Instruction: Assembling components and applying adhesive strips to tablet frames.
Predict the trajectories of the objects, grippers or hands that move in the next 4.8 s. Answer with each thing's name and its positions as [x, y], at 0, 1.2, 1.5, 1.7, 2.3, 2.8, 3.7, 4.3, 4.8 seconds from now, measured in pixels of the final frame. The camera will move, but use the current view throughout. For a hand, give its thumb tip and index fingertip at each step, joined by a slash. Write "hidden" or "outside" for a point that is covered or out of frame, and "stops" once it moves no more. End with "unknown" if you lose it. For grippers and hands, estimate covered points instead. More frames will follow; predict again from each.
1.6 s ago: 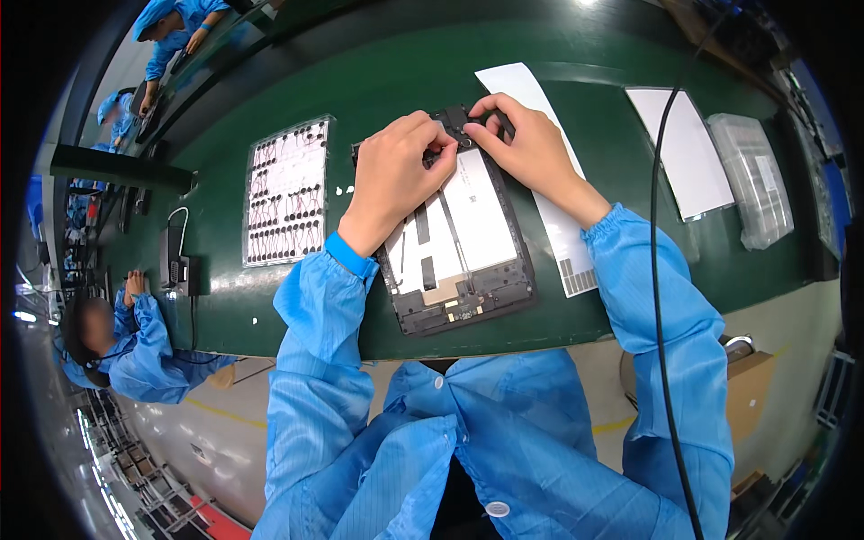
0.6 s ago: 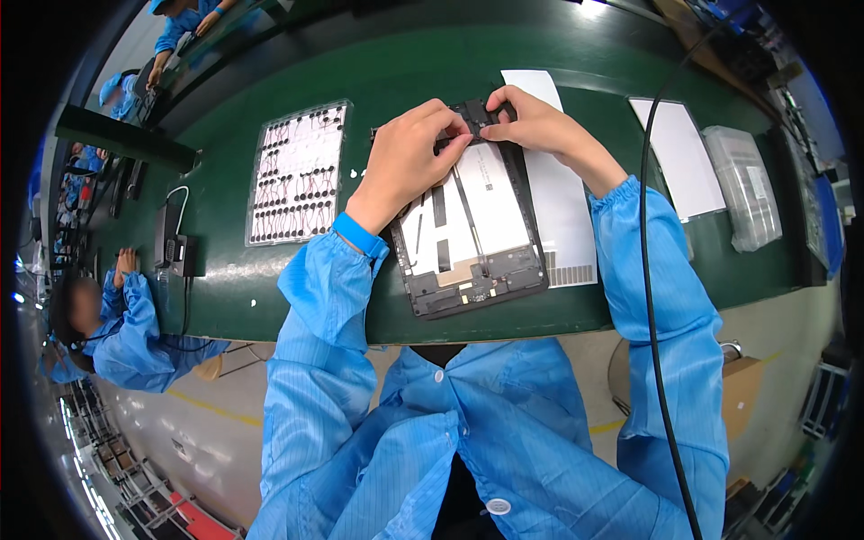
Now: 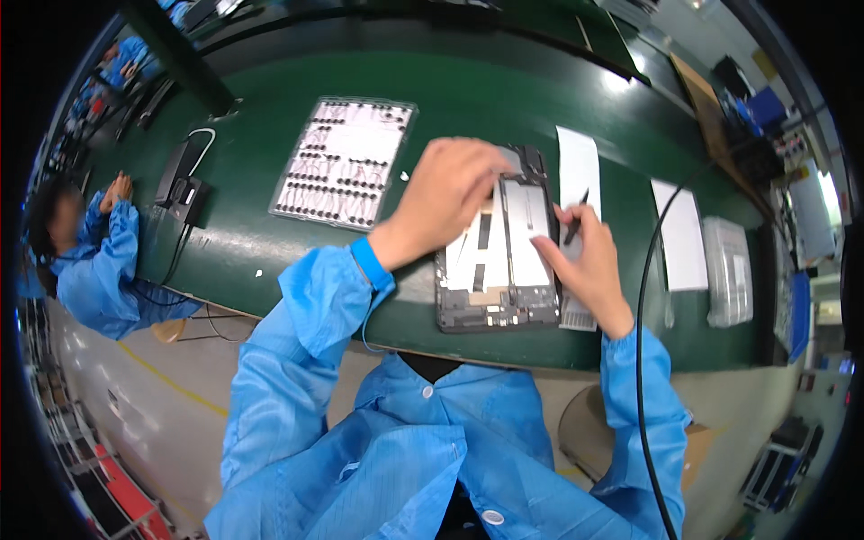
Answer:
black tablet frame with silver panel: [497, 240] [330, 44] stops
black tablet frame with silver panel: hidden outside outside outside [561, 250] [501, 218] [490, 188] stops
black tweezers: [575, 220] hidden hidden hidden hidden [600, 212] [636, 224] [609, 241] [626, 221]
small gray adhesive strip: hidden hidden hidden hidden hidden hidden [568, 265] [568, 265] [592, 224]
left hand: [491, 176]/[505, 167] [471, 262]/[487, 251] [479, 267]/[491, 261] [466, 248]/[479, 245] [461, 178]/[513, 210] [466, 210]/[455, 168] [546, 307]/[574, 286] [550, 303]/[579, 279] [538, 215]/[567, 182]
right hand: [537, 235]/[565, 217] [442, 17]/outside [463, 10]/outside outside [615, 116]/[603, 116] [579, 214]/[585, 187] [613, 215]/[608, 209] [594, 247]/[589, 242] [624, 214]/[607, 214]

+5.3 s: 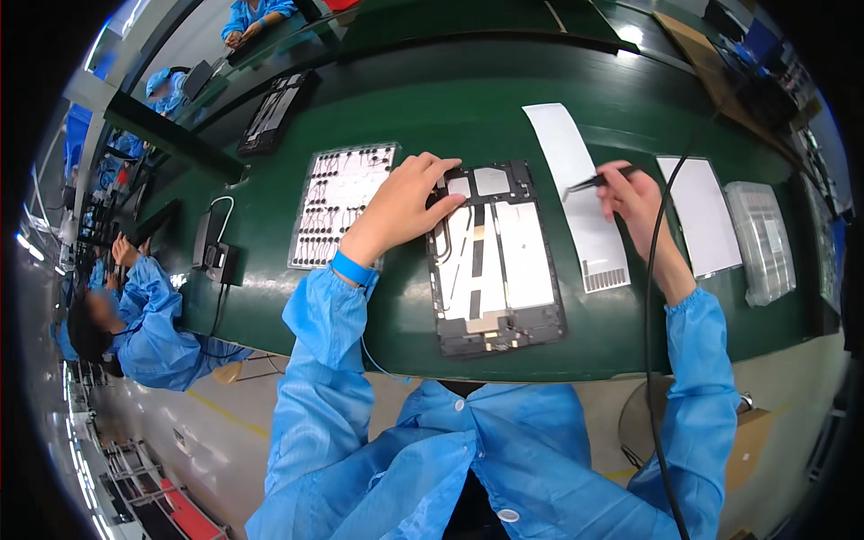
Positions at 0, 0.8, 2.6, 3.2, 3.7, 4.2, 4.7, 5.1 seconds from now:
black tweezers: [599, 180] [487, 153] [612, 237] [539, 147] [532, 152] [541, 147] [579, 131] [385, 145]
small gray adhesive strip: [564, 196] [455, 193] hidden hidden hidden hidden hidden hidden
small gray adhesive strip: hidden hidden [583, 277] [502, 178] [500, 185] hidden hidden hidden
left hand: [457, 198]/[456, 160] [446, 229]/[438, 176] [557, 255]/[574, 245] [494, 208]/[499, 197] [482, 203]/[487, 187] [493, 210]/[502, 193] [425, 184]/[428, 167] [330, 169]/[332, 159]
right hand: [606, 167]/[593, 171] [471, 153]/[477, 160] [599, 240]/[596, 243] [533, 136]/[528, 149] [523, 143]/[522, 156] [524, 149]/[524, 153] [564, 129]/[557, 121] [380, 154]/[371, 146]

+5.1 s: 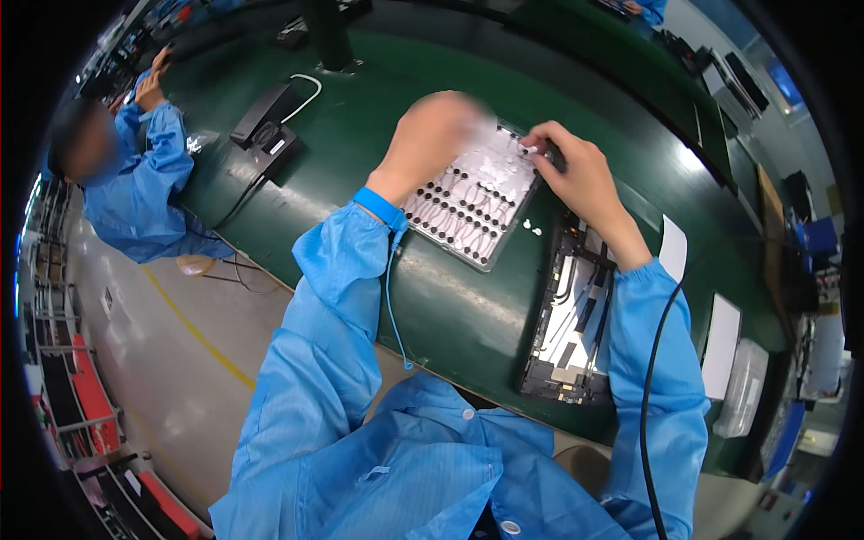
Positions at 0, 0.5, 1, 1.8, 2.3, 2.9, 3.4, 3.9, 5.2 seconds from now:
black tweezers: [551, 150] [519, 131] [547, 125] [545, 129] [546, 128] [629, 154] [681, 253] [670, 260] [646, 265]
small black wired component: hidden hidden [501, 134] [503, 136] [504, 138] [578, 158] [659, 246] [638, 245] [619, 265]
left hand: [470, 126]/[477, 117] [458, 111]/[463, 109] [496, 142]/[493, 133] [497, 148]/[492, 137] [489, 150]/[486, 141] [578, 167]/[568, 154] [652, 249]/[659, 241] [630, 239]/[632, 234] [617, 268]/[612, 258]
right hand: [539, 153]/[537, 140] [508, 131]/[507, 125] [511, 127]/[529, 118] [510, 131]/[525, 121] [511, 130]/[525, 119] [594, 153]/[609, 139] [665, 251]/[668, 238] [640, 257]/[661, 247] [619, 266]/[639, 248]

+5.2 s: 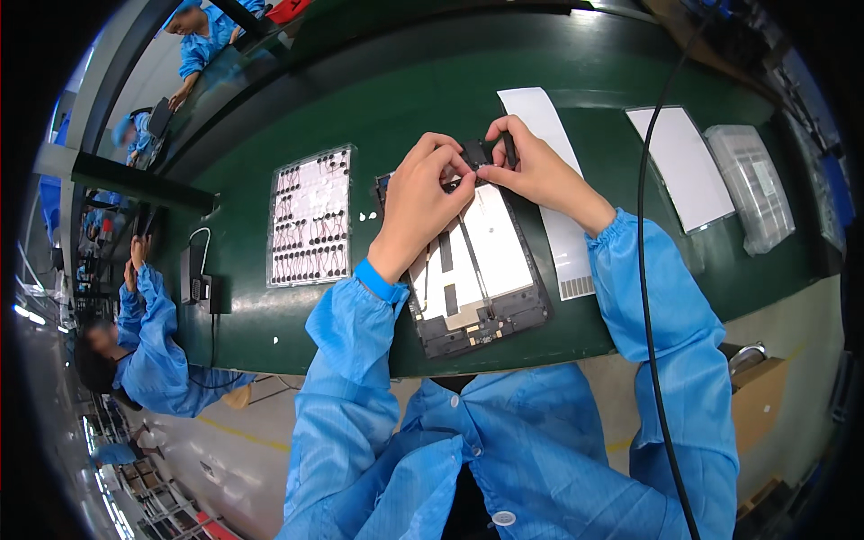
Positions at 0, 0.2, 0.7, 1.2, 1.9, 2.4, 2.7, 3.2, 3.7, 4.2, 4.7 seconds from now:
black tablet frame with silver panel: [464, 252] [464, 252] [440, 202] [365, 62] [325, 91] stops
black tweezers: [509, 148] [510, 138] [562, 145] [429, 27] [583, 135] [573, 162] [581, 165] [549, 186] [557, 199] [554, 200] [557, 172]
long white adhesive strip backing sheet: [556, 193] [556, 193] [556, 193] [560, 184] [564, 174] [556, 187] [555, 188] [498, 149] [500, 152] [510, 149] [539, 164]
left hand: [471, 179]/[460, 174] [461, 170]/[456, 157] [406, 185]/[407, 172] [440, 197]/[447, 187] [359, 471]/[441, 480] [536, 438]/[579, 429] [554, 292]/[565, 240] [509, 228]/[506, 189] [497, 219]/[491, 211] [492, 221]/[489, 213] [527, 275]/[531, 237]
right hand: [481, 172]/[490, 140] [488, 175]/[501, 146] [526, 170]/[548, 138] [410, 37]/[429, 20] [572, 140]/[562, 115] [561, 173]/[551, 141] [568, 189]/[565, 160] [532, 221]/[532, 185] [531, 218]/[534, 199] [535, 221]/[537, 201] [547, 204]/[540, 181]

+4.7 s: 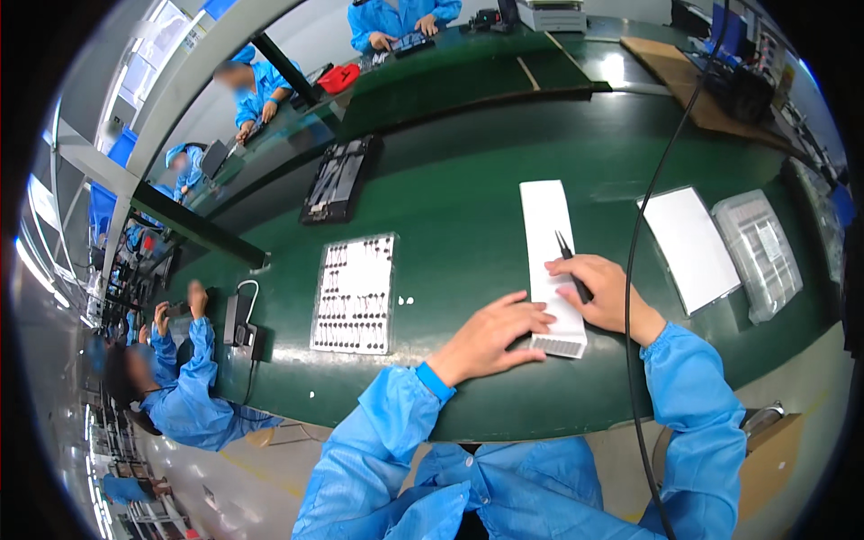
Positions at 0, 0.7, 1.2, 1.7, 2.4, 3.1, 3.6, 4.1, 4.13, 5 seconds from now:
black tablet frame with silver panel: [410, 43] [410, 43] [410, 43] [401, 88] [407, 98] [539, 304] [477, 304] [468, 293] stops
black tweezers: [572, 267] [622, 244] [472, 216] [443, 148] [419, 96] [521, 164] [616, 255] [614, 234] [616, 236] [626, 292]
long white adhesive strip backing sheet: [552, 267] [598, 274] [468, 284] [468, 284] [468, 284] [468, 284] [579, 261] [560, 269] stops
left hand: [542, 359]/[547, 326] outside [212, 524]/outside [460, 353]/[483, 363] [468, 352]/[489, 358] [450, 292]/[503, 301] [443, 306]/[423, 264] [474, 328]/[477, 286] [494, 339]/[507, 306] unknown
right hand: [563, 297]/[557, 276] [615, 262]/[601, 252] [457, 220]/[443, 202] [409, 111]/[399, 100] [430, 121]/[407, 109] [536, 191]/[533, 173] [606, 260]/[588, 239] [595, 229]/[584, 214] [596, 232]/[586, 217] [611, 296]/[611, 300]

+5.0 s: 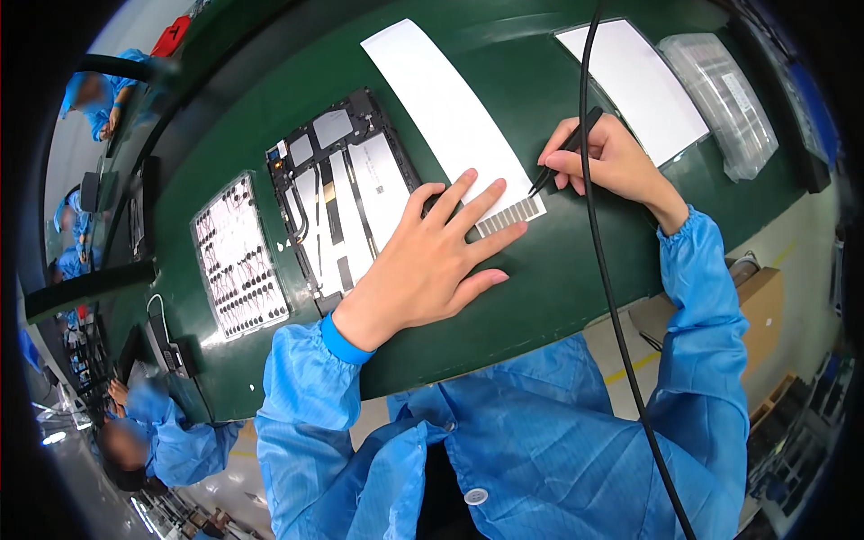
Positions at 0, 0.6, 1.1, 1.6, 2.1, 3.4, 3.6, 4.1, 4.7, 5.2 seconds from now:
black tweezers: [566, 150] [565, 103] [320, 65] [326, 75] [319, 86] [585, 193] [596, 184] [598, 193] [589, 155] [384, 65]
small gray adhesive strip: [533, 205] [524, 141] [444, 135] [369, 137] [306, 144] hidden hidden hidden hidden hidden
small gray adhesive strip: hidden hidden hidden hidden hidden [537, 246] [537, 246] [537, 246] [533, 210] [344, 117]
right hand: [545, 159]/[546, 163] [555, 92]/[543, 103] [297, 79]/[313, 90] [302, 85]/[320, 97] [296, 95]/[315, 106] [565, 200]/[560, 202] [577, 182]/[567, 190] [577, 195]/[568, 194] [569, 143]/[557, 153] [361, 56]/[367, 75]

